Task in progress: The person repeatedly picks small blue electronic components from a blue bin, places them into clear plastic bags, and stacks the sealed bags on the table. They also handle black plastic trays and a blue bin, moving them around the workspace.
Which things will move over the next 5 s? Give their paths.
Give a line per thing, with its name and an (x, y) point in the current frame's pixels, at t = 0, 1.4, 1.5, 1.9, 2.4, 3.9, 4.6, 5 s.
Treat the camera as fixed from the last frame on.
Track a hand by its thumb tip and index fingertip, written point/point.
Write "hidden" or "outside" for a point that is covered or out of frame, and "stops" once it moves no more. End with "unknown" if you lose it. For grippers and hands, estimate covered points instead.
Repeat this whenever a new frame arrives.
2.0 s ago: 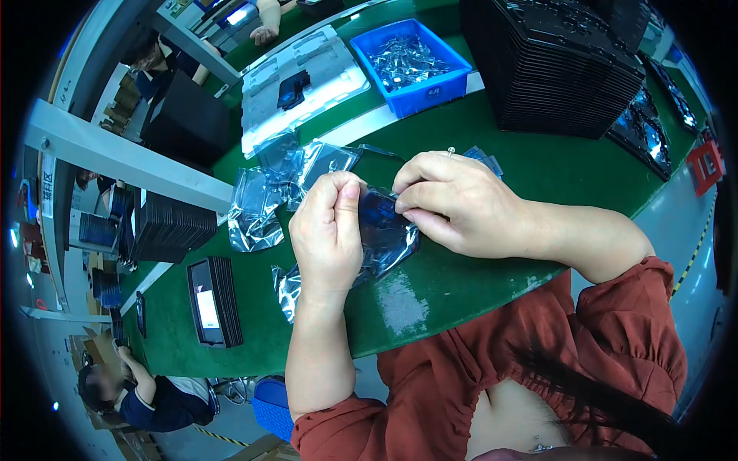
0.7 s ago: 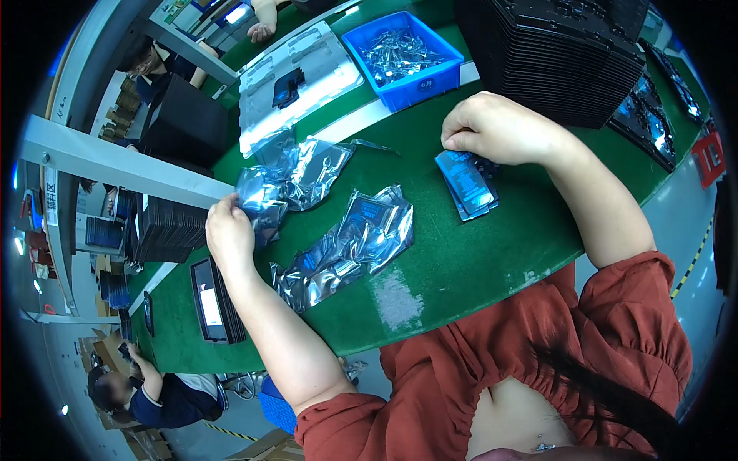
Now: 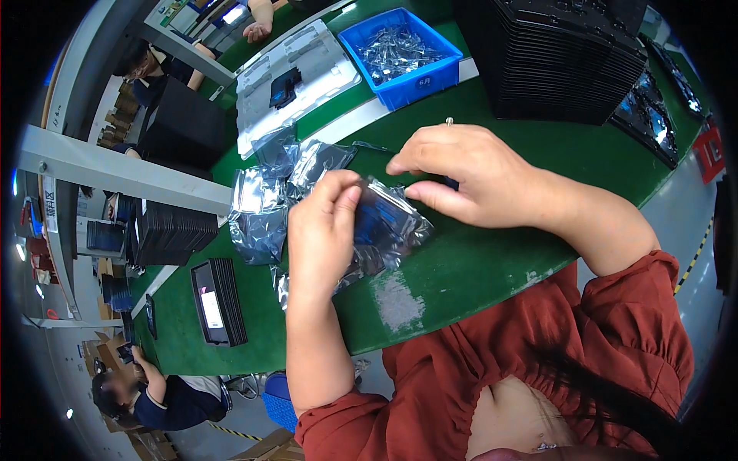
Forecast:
silver anti-static bag: (384, 219) (334, 231) (335, 223) (357, 220) (379, 230) (255, 220) stops
silver anti-static bag: (334, 271) (334, 271) (334, 271) (334, 271) (334, 271) (334, 271) (312, 265) (396, 261)
silver anti-static bag: hidden (377, 234) (377, 234) (377, 234) (377, 234) (377, 234) (379, 233) (394, 230)
blue and black electronic component: (381, 216) (331, 226) (331, 217) (360, 214) (383, 223) hidden (467, 172) (467, 172)
blue and black electronic component: hidden hidden hidden hidden hidden (319, 266) (306, 257) (401, 253)
torn strip of silver bag: hidden (440, 329) (400, 177) (380, 126) hidden hidden hidden hidden
left hand: (356, 191)/(357, 187) (298, 178)/(314, 186) (298, 177)/(313, 185) (331, 181)/(340, 187) (362, 191)/(366, 193) (223, 208)/(204, 203) (276, 218)/(278, 215) (404, 197)/(398, 194)
right hand: (416, 194)/(404, 170) (442, 294)/(446, 284) (410, 162)/(403, 153) (396, 141)/(383, 135) (412, 216)/(408, 206) (421, 215)/(403, 188) (407, 285)/(400, 261) (417, 205)/(408, 184)

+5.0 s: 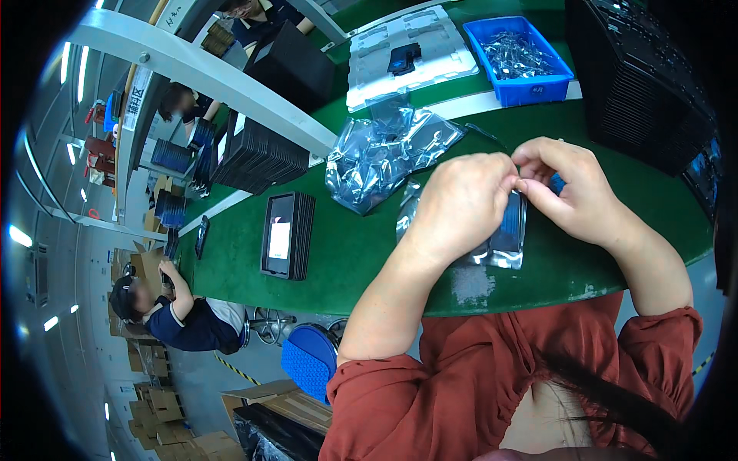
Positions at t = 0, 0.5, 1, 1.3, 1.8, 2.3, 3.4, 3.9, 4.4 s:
silver anti-static bag: (498, 228) (493, 255) (475, 194) (481, 199) (487, 205) (483, 210) (411, 239) stops
silver anti-static bag: (413, 207) (413, 207) (413, 207) (413, 207) hidden hidden (472, 193) (486, 205) (498, 243)
blue and black electronic component: (505, 221) (503, 247) (477, 186) (485, 191) (491, 194) (519, 156) (576, 163) stops
torn strip of silver bag: hidden hidden (537, 178) (520, 42) hidden hidden hidden hidden hidden
left hand: (511, 180)/(505, 176) (516, 201)/(512, 210) (454, 145)/(458, 154) (466, 150)/(466, 156) (469, 154)/(469, 155) (466, 153)/(469, 154) (472, 177)/(461, 167) (479, 166)/(480, 160) (507, 200)/(503, 208)
right hand: (522, 188)/(519, 168) (531, 225)/(546, 216) (544, 145)/(545, 140) (531, 38)/(524, 22) (506, 195)/(505, 185) (530, 142)/(531, 143) (498, 185)/(496, 179) (500, 204)/(500, 189) (515, 212)/(538, 204)

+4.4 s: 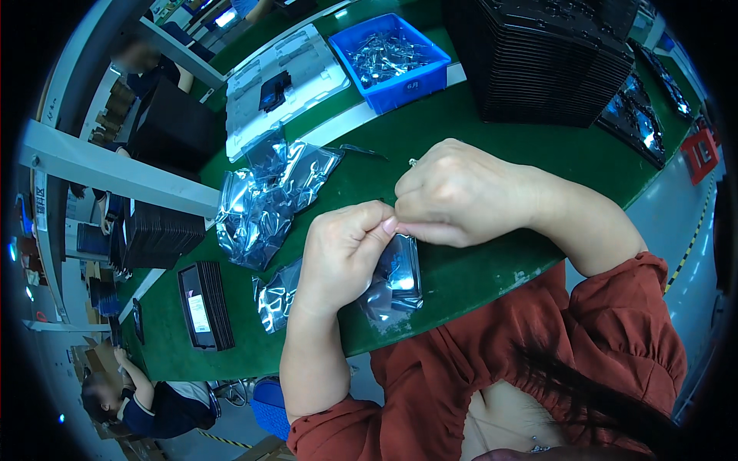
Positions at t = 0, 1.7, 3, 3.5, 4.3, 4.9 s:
silver anti-static bag: (390, 274) (395, 209) (387, 215) (365, 224) (301, 216) (301, 216)
blue and black electronic component: (394, 269) (392, 203) (378, 197) (378, 154) (454, 180) (454, 180)
left hand: (394, 221)/(393, 229) (385, 211)/(383, 171) (369, 201)/(366, 198) (344, 190)/(335, 169) (181, 218)/(165, 202) (164, 339)/(156, 341)
right hand: (404, 232)/(429, 215) (383, 175)/(390, 189) (391, 193)/(397, 183) (399, 129)/(402, 137) (437, 330)/(390, 318) (450, 319)/(408, 316)

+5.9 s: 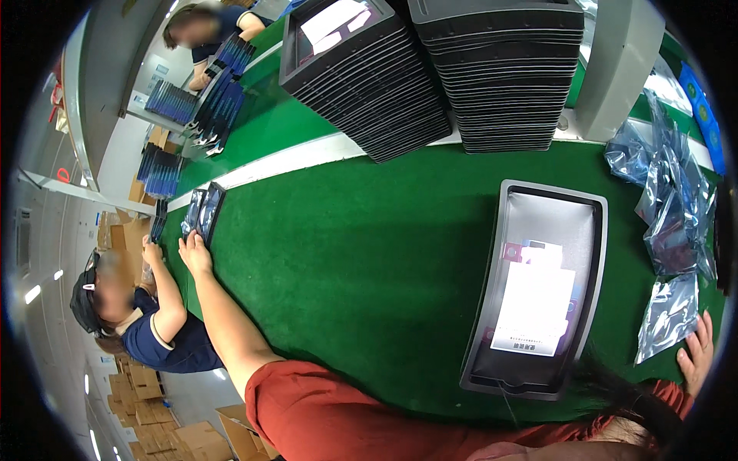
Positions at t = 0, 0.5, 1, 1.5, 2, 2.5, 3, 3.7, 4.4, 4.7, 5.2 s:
silver anti-static bag: (193, 213) (193, 213) (194, 214) (221, 215) (298, 250) (304, 253) (304, 253) (317, 265) (339, 295) hidden (704, 301)
silver anti-static bag: (210, 211) (210, 211) (213, 211) (240, 221) (358, 267) (381, 281) (381, 281) (381, 281) (397, 287) hidden (711, 245)
black plastic tray: (191, 217) (191, 216) (193, 218) (219, 220) (299, 261) (318, 279) stops
black plastic tray: (210, 216) (209, 217) (212, 216) (241, 228) (371, 291) (408, 315) (417, 310) stops
left hand: (200, 234)/(195, 230) (198, 234)/(194, 231) (198, 241)/(197, 239) (221, 255)/(219, 257) (314, 314)/(310, 318) (373, 329)/(336, 294) (287, 260)/(266, 245) (284, 267)/(286, 271) (285, 310)/(292, 302) unknown

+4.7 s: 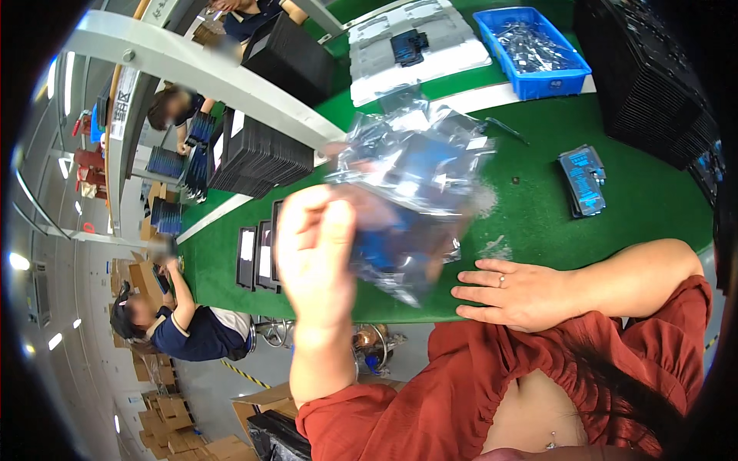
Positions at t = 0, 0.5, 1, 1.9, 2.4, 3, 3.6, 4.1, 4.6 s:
silver anti-static bag: (398, 248) (510, 233) (481, 231) stops
silver anti-static bag: (415, 173) (494, 174) stops
blue and black electronic component: (386, 244) hidden hidden hidden hidden hidden (486, 227) stops
black plastic tray: (247, 257) (247, 257) (247, 257) (267, 250) (267, 248) (265, 228) (283, 234) (294, 238) (294, 238)
black plastic tray: (266, 255) (266, 255) (266, 255) (270, 254) (270, 253) (268, 231) (284, 238) (283, 235) hidden
left hand: (339, 210)/(338, 194) (476, 234)/(477, 211) (242, 250)/(226, 240) (277, 267)/(260, 253) (280, 266)/(262, 251) (284, 254)/(252, 233) (307, 256)/(275, 239) (294, 235)/(255, 212) (310, 217)/(271, 190)
right hand: (497, 318)/(465, 308) (504, 305)/(484, 282) (510, 264)/(484, 240) (511, 259)/(482, 238) (514, 261)/(482, 238) (504, 270)/(477, 242) (508, 288)/(482, 261) (540, 292)/(515, 269) (576, 300)/(557, 281)

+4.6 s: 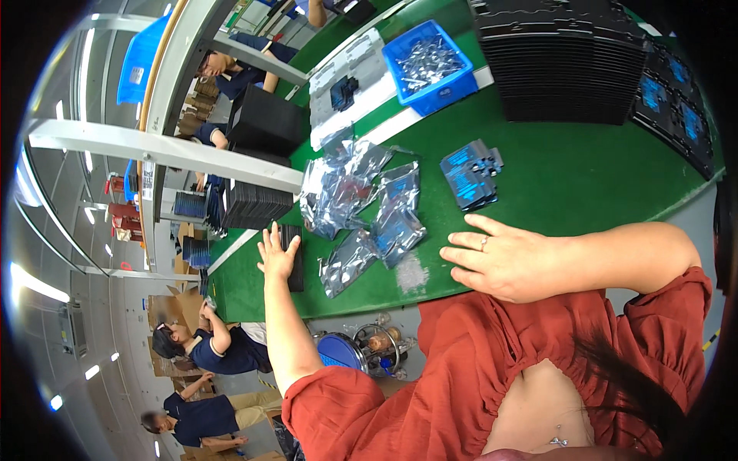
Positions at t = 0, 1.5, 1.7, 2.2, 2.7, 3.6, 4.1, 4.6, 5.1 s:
silver anti-static bag: (399, 234) (431, 213) (426, 226) (393, 214) (399, 205) (414, 211) (357, 214) (368, 226) hidden
silver anti-static bag: (399, 188) (399, 188) (399, 188) (399, 188) (399, 188) (399, 188) (399, 188) (396, 204) (389, 203)
blue and black electronic component: (399, 233) (424, 207) (417, 221) (383, 208) (383, 203) (398, 170) (428, 195) (428, 195) hidden
torn strip of silver bag: hidden hidden hidden (425, 289) (425, 22) (428, 38) stops
left hand: (298, 238)/(268, 222) (416, 179)/(412, 179) (417, 186)/(416, 193) (373, 168)/(382, 174) (373, 165)/(380, 171) (385, 167)/(391, 166) (330, 184)/(328, 169) (365, 173)/(365, 168) (379, 164)/(395, 160)
right hand: (482, 283)/(461, 268) (427, 186)/(430, 174) (427, 199)/(440, 192) (442, 312)/(449, 301) (409, 73)/(397, 58) (420, 152)/(426, 155) (446, 151)/(447, 140) (412, 176)/(413, 170) (409, 195)/(402, 187)

